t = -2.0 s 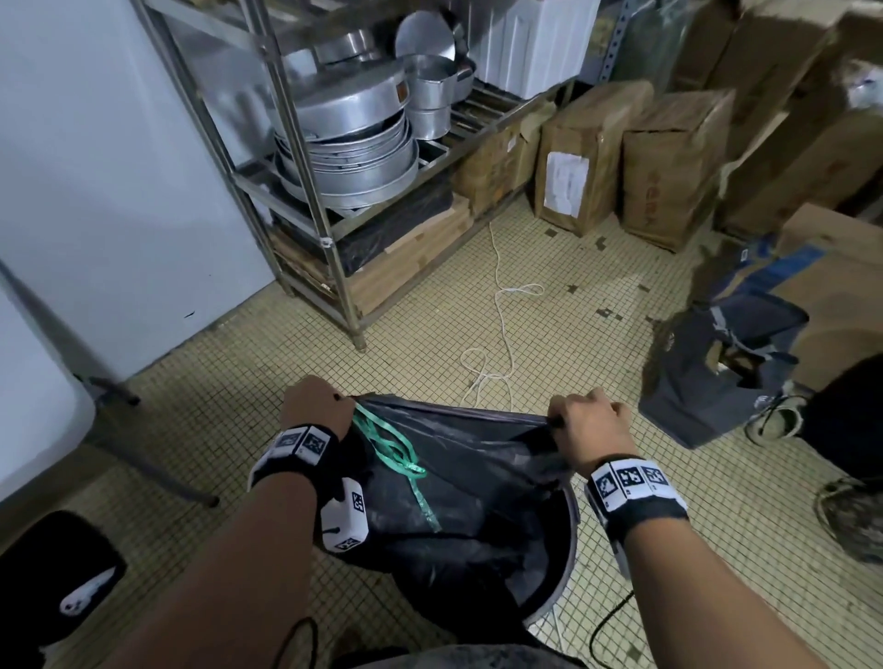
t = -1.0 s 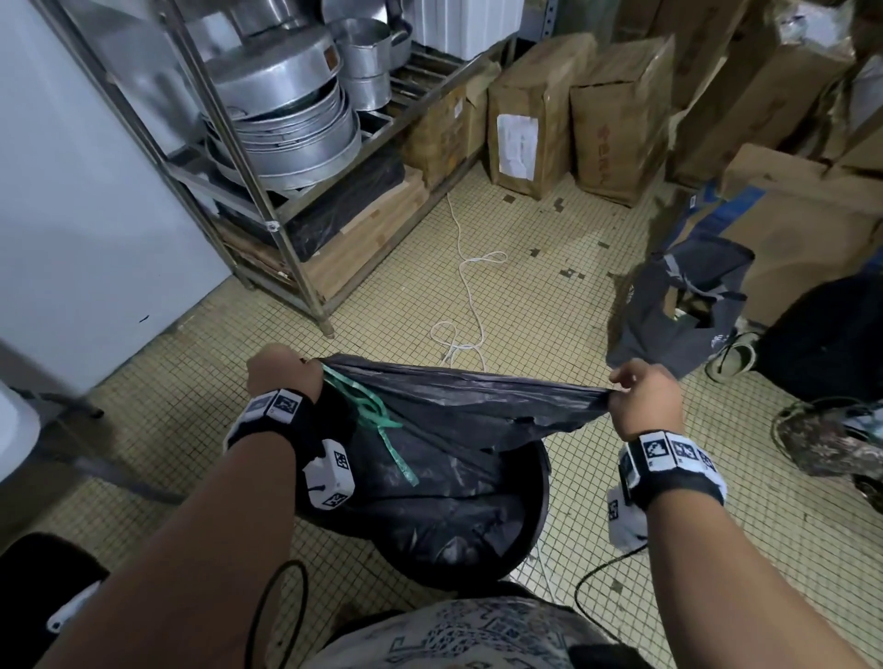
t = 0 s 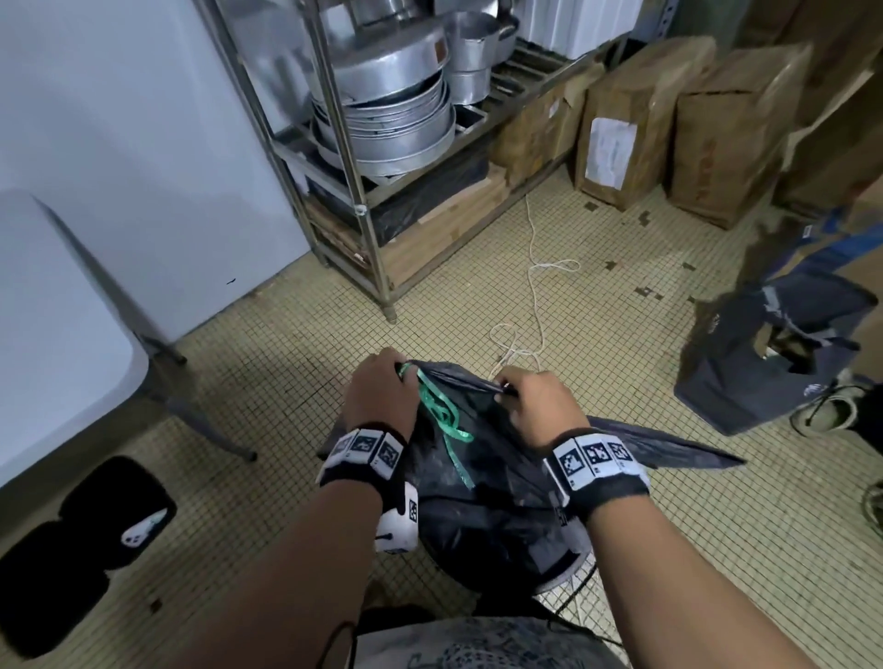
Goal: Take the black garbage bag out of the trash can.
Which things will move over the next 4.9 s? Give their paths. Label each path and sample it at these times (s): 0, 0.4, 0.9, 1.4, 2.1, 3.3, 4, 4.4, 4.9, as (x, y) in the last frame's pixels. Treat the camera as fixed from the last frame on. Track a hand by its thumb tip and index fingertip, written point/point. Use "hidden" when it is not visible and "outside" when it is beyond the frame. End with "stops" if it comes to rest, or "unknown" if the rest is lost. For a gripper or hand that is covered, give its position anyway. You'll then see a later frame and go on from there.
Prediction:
black garbage bag with green drawstring: (476, 476) (509, 483) (510, 482) (515, 483) (516, 472) (512, 490) (544, 496) (548, 493) (508, 487)
left hand: (411, 361)/(401, 365) (514, 367)/(475, 335) (503, 389)/(499, 366) (542, 418)/(511, 377) (480, 419)/(531, 403) (520, 425)/(533, 386) (547, 422)/(550, 388) (553, 480)/(569, 438) (543, 452)/(529, 439)
right hand: (502, 397)/(500, 391) (518, 420)/(514, 423) (550, 447)/(526, 433) (591, 418)/(573, 412) (564, 404)/(560, 371) (563, 463)/(542, 418) (589, 473)/(602, 444) (580, 465)/(591, 447) (528, 469)/(543, 451)

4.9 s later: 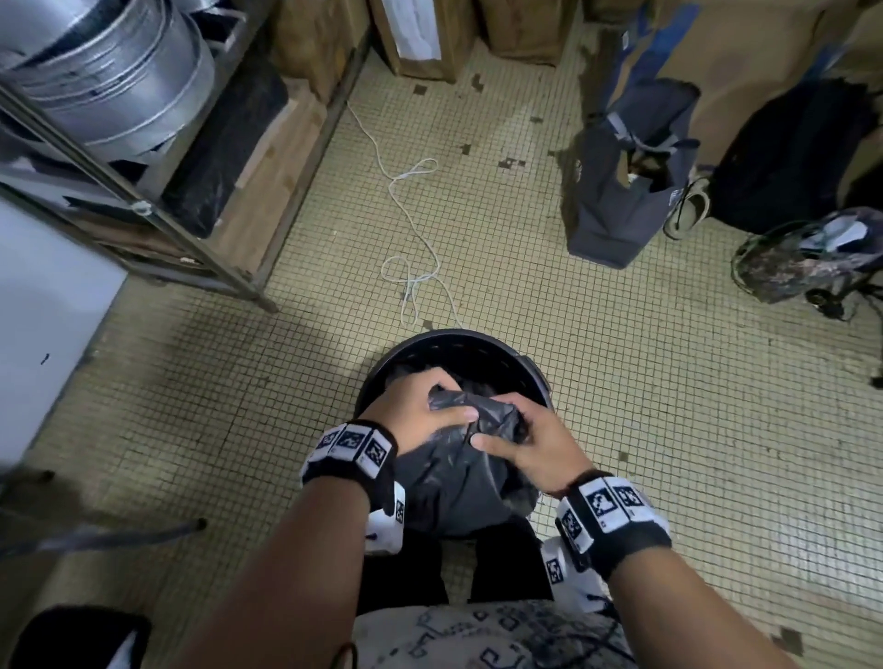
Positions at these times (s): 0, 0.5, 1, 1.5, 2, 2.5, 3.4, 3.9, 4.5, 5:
black garbage bag with green drawstring: (458, 469) (458, 461) (445, 452) (459, 435) (447, 427) (447, 421) (450, 417) (453, 412) (456, 408) (453, 424)
left hand: (477, 414)/(458, 403) (463, 482)/(464, 411) (455, 436)/(427, 433) (456, 442)/(449, 393) (444, 421)/(441, 414) (440, 402)/(432, 391) (444, 418)/(446, 410) (440, 408)/(441, 404) (440, 406)/(439, 400) (444, 414)/(442, 418)
right hand: (469, 443)/(477, 411) (485, 435)/(507, 418) (457, 456)/(471, 417) (479, 427)/(503, 407) (454, 437)/(460, 402) (462, 408)/(473, 397) (470, 424)/(469, 409) (467, 414)/(462, 401) (461, 412)/(460, 404) (464, 422)/(463, 413)

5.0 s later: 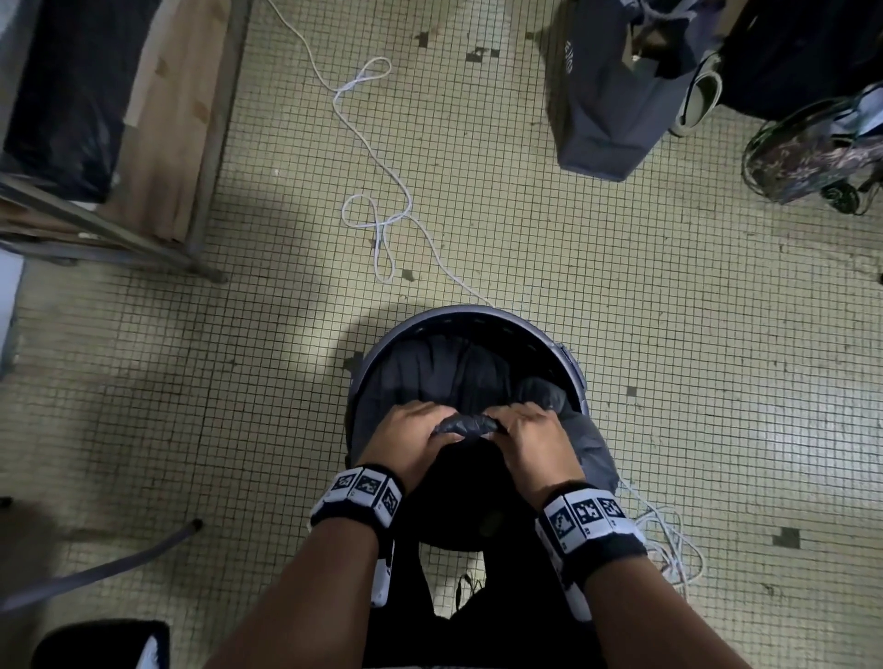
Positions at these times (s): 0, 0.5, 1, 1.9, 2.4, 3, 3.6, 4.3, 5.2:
black garbage bag with green drawstring: (472, 435) (484, 435) (491, 426) (408, 354) (241, 351) (210, 325) (267, 264) (276, 221) (287, 223)
left hand: (461, 427)/(457, 426) (471, 410)/(469, 395) (483, 414)/(477, 383) unknown
right hand: (486, 431)/(481, 416) (502, 412)/(499, 398) (525, 414)/(519, 389) unknown

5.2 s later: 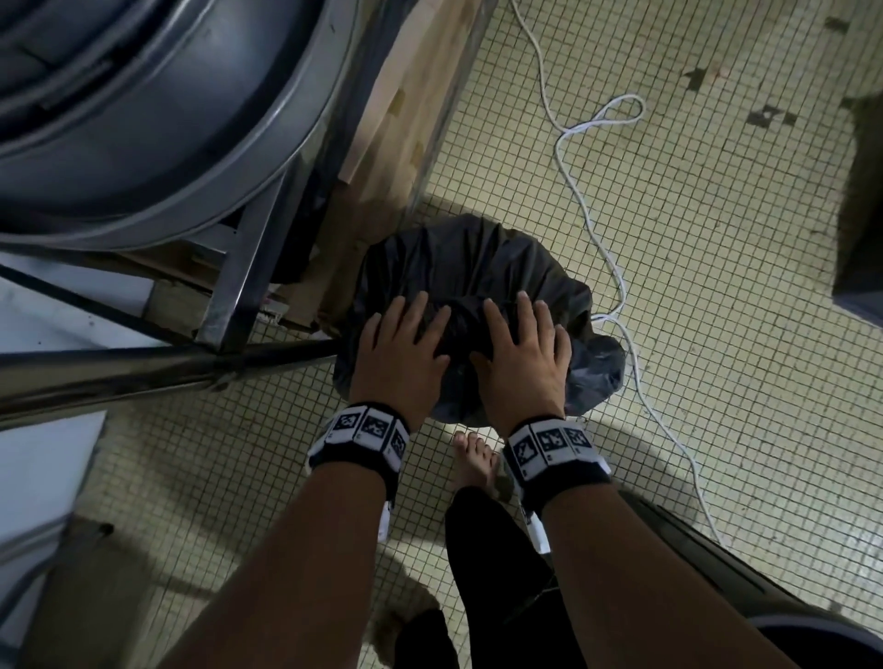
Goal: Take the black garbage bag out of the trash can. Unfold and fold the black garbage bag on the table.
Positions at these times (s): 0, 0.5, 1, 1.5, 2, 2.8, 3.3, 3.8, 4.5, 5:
black garbage bag with green drawstring: (472, 303) (461, 289) stops
left hand: (445, 351)/(443, 301) (412, 523)/(413, 463) outside outside outside outside outside outside unknown
right hand: (478, 347)/(494, 296) (446, 534)/(463, 466) outside outside outside outside outside unknown

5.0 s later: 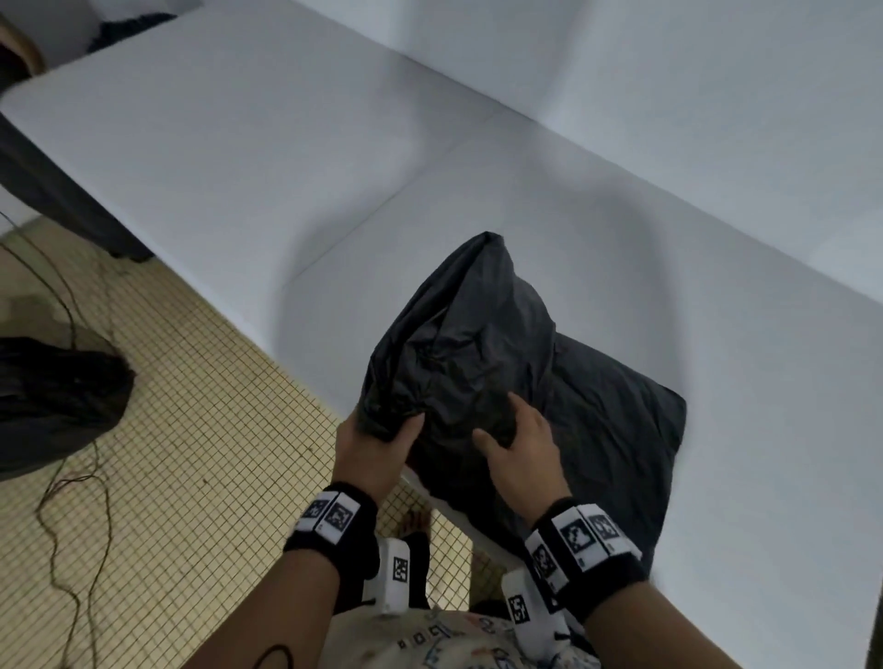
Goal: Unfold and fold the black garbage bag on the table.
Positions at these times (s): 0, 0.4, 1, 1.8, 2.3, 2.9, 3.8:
flat black garbage bag: (517, 407) (528, 404) (541, 381) (614, 396) (633, 388) (580, 330) (528, 323)
left hand: (425, 415)/(405, 399) (408, 446)/(412, 365) (451, 477)/(487, 427) (576, 456)/(575, 440) (577, 392)/(575, 392) (449, 281)/(453, 286) (368, 368)/(374, 303)
right hand: (479, 426)/(510, 391) (463, 450)/(491, 403) (518, 452)/(524, 399) (601, 497)/(632, 467) (614, 486)/(646, 470) (587, 430)/(603, 426) (522, 411)/(536, 377)

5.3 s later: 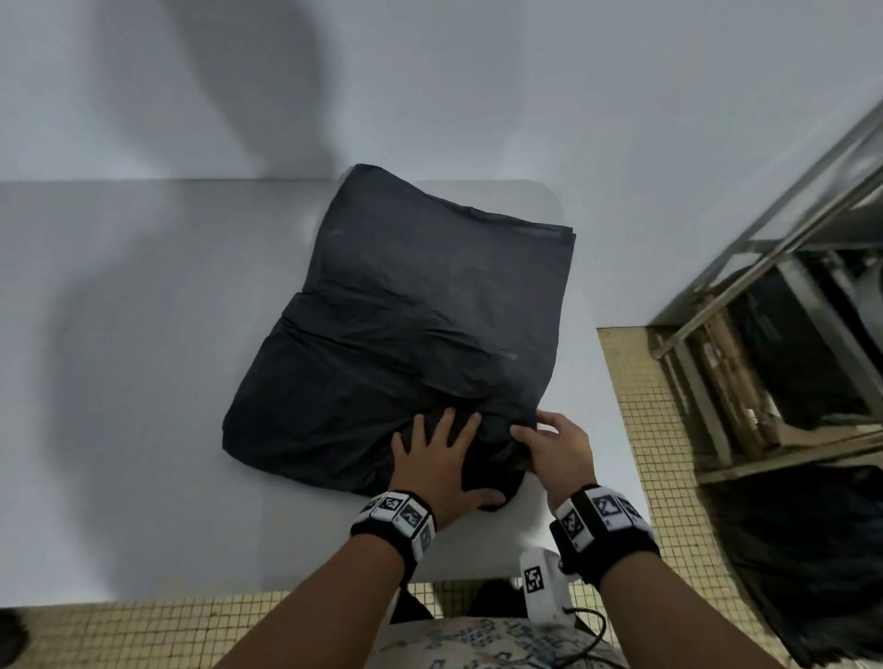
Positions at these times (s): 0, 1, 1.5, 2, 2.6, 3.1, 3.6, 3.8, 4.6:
flat black garbage bag: (414, 338) (431, 344) (347, 343) (327, 378) (315, 381) (323, 371) (335, 358) (339, 355) (305, 402)
left hand: (499, 493)/(475, 414) (264, 340)/(274, 348) (63, 413)/(79, 423) (49, 491)/(73, 506) (86, 482)/outside (264, 425)/(239, 400) (313, 350)/(301, 303) (313, 351)/(293, 315) (231, 441)/(209, 426)
right hand: (513, 434)/(522, 422) (420, 454)/(429, 419) (380, 447)/(393, 412) (362, 430)/(385, 393) (294, 466)/(305, 421) (349, 410)/(354, 380) (384, 350)/(379, 289) (384, 351)/(392, 304) (391, 417)/(397, 401)

